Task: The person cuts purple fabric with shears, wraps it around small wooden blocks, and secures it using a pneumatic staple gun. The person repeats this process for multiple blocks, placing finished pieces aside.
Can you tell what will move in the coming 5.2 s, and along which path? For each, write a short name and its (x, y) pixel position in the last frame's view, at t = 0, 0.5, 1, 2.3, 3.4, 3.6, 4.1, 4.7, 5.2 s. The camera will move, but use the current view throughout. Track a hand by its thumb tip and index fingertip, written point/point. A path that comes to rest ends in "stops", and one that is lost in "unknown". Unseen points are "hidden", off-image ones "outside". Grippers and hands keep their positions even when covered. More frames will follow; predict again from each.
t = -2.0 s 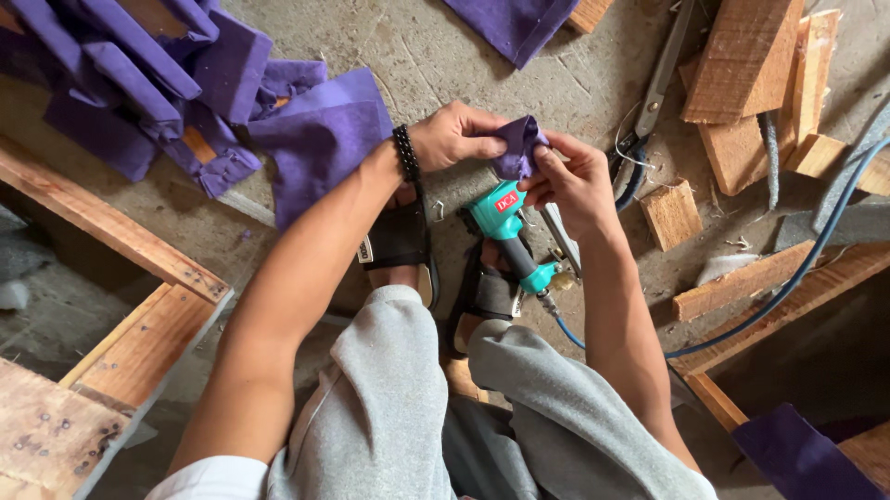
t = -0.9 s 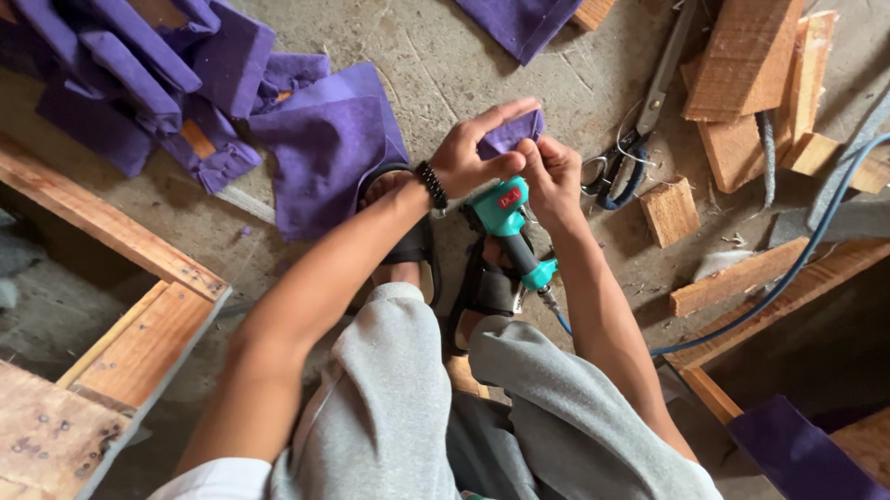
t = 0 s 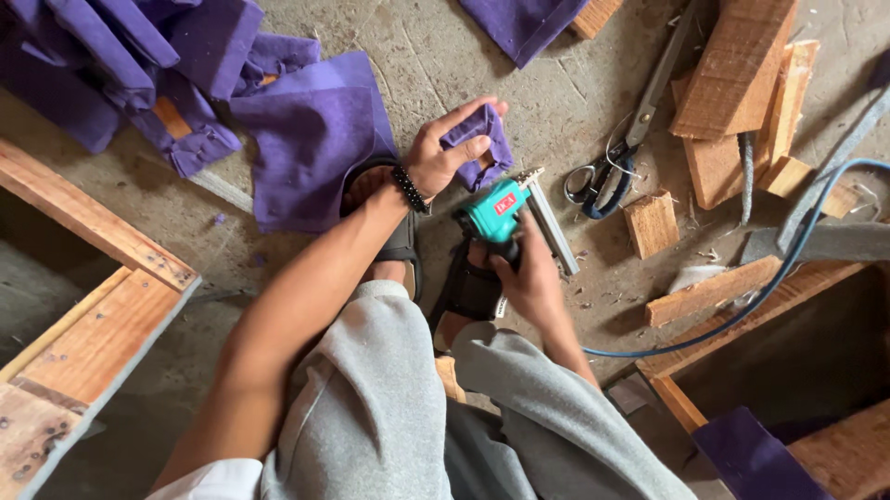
small block wrapped in purple fabric: (480, 144) (480, 141) (479, 139) (451, 114) (452, 119) (457, 120) (464, 118) (459, 101) outside
teal pneumatic staple gun: (506, 222) (547, 198) (547, 193) (513, 161) (506, 128) (508, 129) (523, 115) (541, 176) (522, 166)
purple fabric square: (314, 140) (314, 140) (314, 140) (314, 140) (314, 140) (314, 140) (314, 140) (314, 140) (281, 107)
left hand: (487, 141)/(496, 96) (497, 143)/(508, 102) (495, 141)/(506, 97) (425, 90)/(427, 80) (442, 151)/(418, 55) (440, 146)/(407, 46) (441, 124)/(398, 35) (460, 152)/(433, 59) (206, 101)/(180, 90)
right hand: (495, 258)/(528, 212) (524, 229)/(535, 213) (522, 221)/(532, 205) (490, 195)/(501, 200) (478, 155)/(489, 171) (484, 160)/(485, 149) (503, 154)/(509, 160) (510, 225)/(544, 178) (488, 219)/(526, 164)

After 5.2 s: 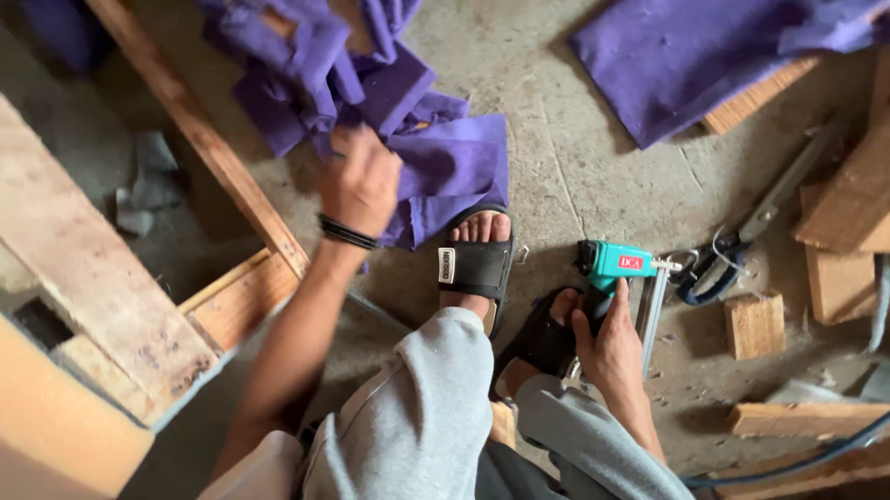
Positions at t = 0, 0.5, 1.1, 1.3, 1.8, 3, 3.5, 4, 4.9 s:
teal pneumatic staple gun: (619, 278) (601, 298) (590, 337) (590, 337) (590, 337) (590, 337) (599, 301) (678, 226) (662, 262)
purple fabric square: (442, 174) (477, 178) (568, 245) (570, 238) (583, 214) (570, 211) (581, 210) (582, 199) (587, 192)
small wooden block: (755, 326) (755, 326) (755, 326) (735, 378) (691, 289) (565, 211) (573, 207) (583, 198) (587, 190)
left hand: (398, 155)/(385, 143) (460, 242)/(471, 228) (524, 239)/(517, 219) (520, 234)/(520, 209) (520, 242)/(560, 172) (534, 181)/(543, 161) (531, 209)/(536, 207) (530, 201)/(534, 200) (553, 241)/(548, 241)
right hand: (578, 315)/(627, 277) (579, 321)/(621, 284) (689, 351)/(730, 339) (684, 397)/(736, 381) (658, 324)/(703, 273) (608, 250)/(653, 222) (568, 338)/(621, 313) (653, 257)/(648, 249) (640, 292)/(639, 298)

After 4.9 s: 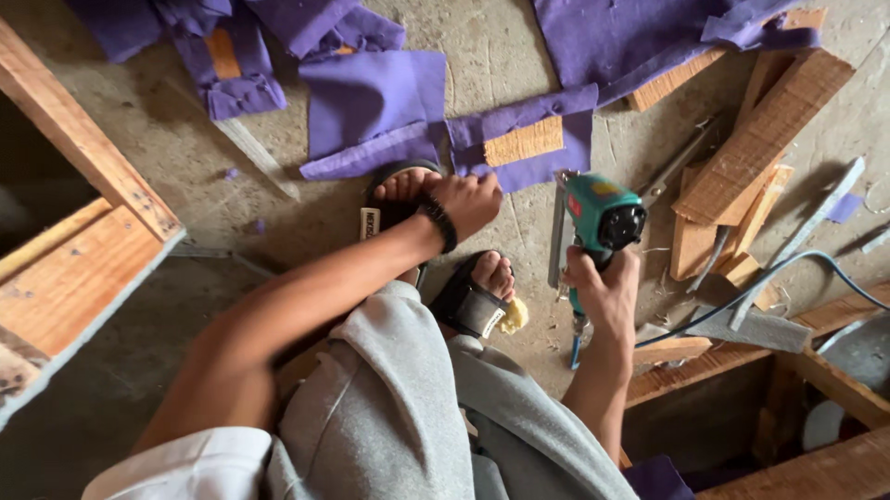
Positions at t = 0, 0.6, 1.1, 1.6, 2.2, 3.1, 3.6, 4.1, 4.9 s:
teal pneumatic staple gun: (598, 219) (578, 241) (583, 202) (578, 191) (539, 250) (553, 274) (678, 335) (569, 264) (533, 224)
purple fabric square: (523, 142) (522, 127) (523, 121) (529, 128) (528, 145) (537, 163) stops
small wooden block: (523, 140) (522, 128) (526, 121) (532, 130) (527, 146) (537, 163) stops
left hand: (487, 195)/(482, 195) (492, 143)/(483, 128) (500, 129)/(486, 124) (500, 128)/(481, 121) (499, 153)/(498, 128) (523, 314)/(529, 306) (524, 258)/(520, 240) (386, 249)/(382, 233) (424, 222)/(424, 201)
right hand: (575, 250)/(573, 256) (557, 268)/(557, 273) (559, 233)/(557, 235) (556, 222)/(552, 206) (518, 286)/(560, 247) (528, 323)/(530, 308) (578, 334)/(590, 324) (533, 307)/(570, 271) (503, 268)/(533, 228)

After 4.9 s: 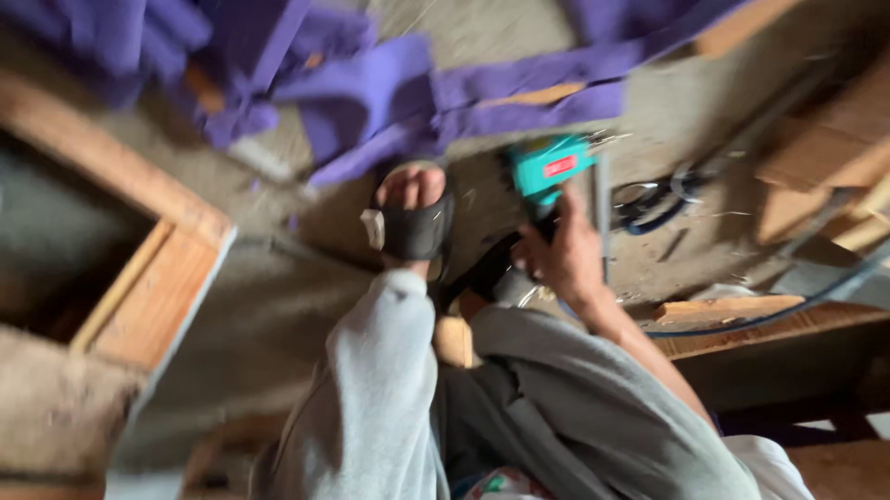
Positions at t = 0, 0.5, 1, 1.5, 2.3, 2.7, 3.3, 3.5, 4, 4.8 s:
teal pneumatic staple gun: (556, 178) (587, 189) (774, 338) (787, 341) (754, 319) (719, 302) (718, 305) (716, 301) (759, 317) (686, 213)
strip of metal staples: hidden hidden (513, 237) hidden hidden (679, 343) (679, 303) (719, 311) (766, 280) hidden
left hand: (443, 183)/(439, 161) (427, 192)/(413, 165) (488, 177)/(508, 143) (746, 257)/(776, 244) (733, 301)/(763, 219) (659, 335)/(646, 331) (701, 320)/(672, 326) (699, 353)/(681, 337) (606, 380)/(576, 387) (501, 122)/(485, 92)
right hand: (526, 230)/(560, 182) (551, 232)/(609, 189) (709, 338)/(712, 305) (731, 362)/(694, 296) (755, 347)/(721, 300) (773, 320)/(711, 324) (774, 316)/(725, 323) (768, 312)/(723, 316) (784, 294)/(736, 304) (660, 255)/(686, 223)

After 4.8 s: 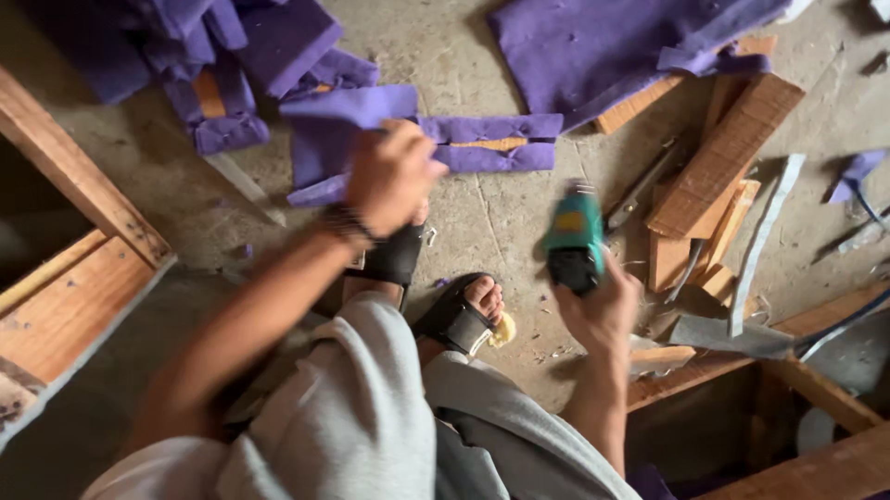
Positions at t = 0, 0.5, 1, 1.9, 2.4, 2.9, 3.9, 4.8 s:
teal pneumatic staple gun: (574, 239) (516, 220) (524, 217) (486, 288) (486, 288) (486, 288) (493, 268) (519, 228)
purple fabric square: (489, 143) (488, 150) (498, 149) (508, 230) (511, 220) (518, 220) (489, 187) (478, 173)
small wooden block: (491, 143) (489, 151) (497, 151) (498, 227) (505, 221) (511, 222) (487, 189) (476, 176)
left hand: (433, 157)/(421, 131) (462, 154)/(444, 155) (464, 154)/(450, 131) (484, 244)/(490, 214) (494, 217)/(510, 167) (493, 219)/(520, 209) (495, 183)/(507, 156) (491, 195)/(510, 147)
right hand: (557, 276)/(575, 251) (502, 249)/(505, 242) (502, 245)/(510, 241) (515, 256)/(495, 242) (527, 225)/(518, 208) (541, 225)/(528, 223) (464, 299)/(504, 272) (506, 257)/(511, 245)

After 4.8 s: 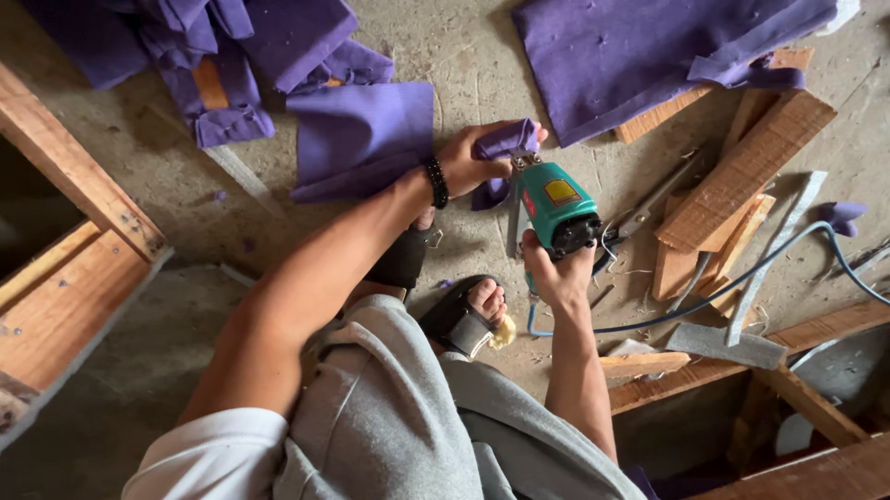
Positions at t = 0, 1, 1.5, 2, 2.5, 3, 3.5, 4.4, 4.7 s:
teal pneumatic staple gun: (553, 208) (526, 272) (536, 295) stops
purple fabric square: (503, 153) (529, 143) (521, 223) (517, 221) (521, 217) (512, 219) (458, 242) (453, 248) (442, 248)
small wooden block: (501, 156) (529, 153) (515, 221) (512, 222) (516, 219) (507, 220) (454, 241) (449, 248) (438, 248)
left hand: (516, 176)/(536, 126) (489, 169)/(483, 140) (496, 222)/(510, 202) (512, 240)/(527, 177) (513, 220)/(535, 189) (505, 227)/(525, 208) (444, 242)/(456, 220) (416, 245)/(441, 232) (418, 251)/(445, 238)
right hand: (530, 240)/(535, 228) (499, 310)/(531, 265) (567, 266)/(546, 245) (538, 236)/(524, 216) (537, 229)/(526, 209) (518, 235)/(517, 213) (481, 250)/(473, 234) (492, 239)/(464, 262) (473, 250)/(455, 262)

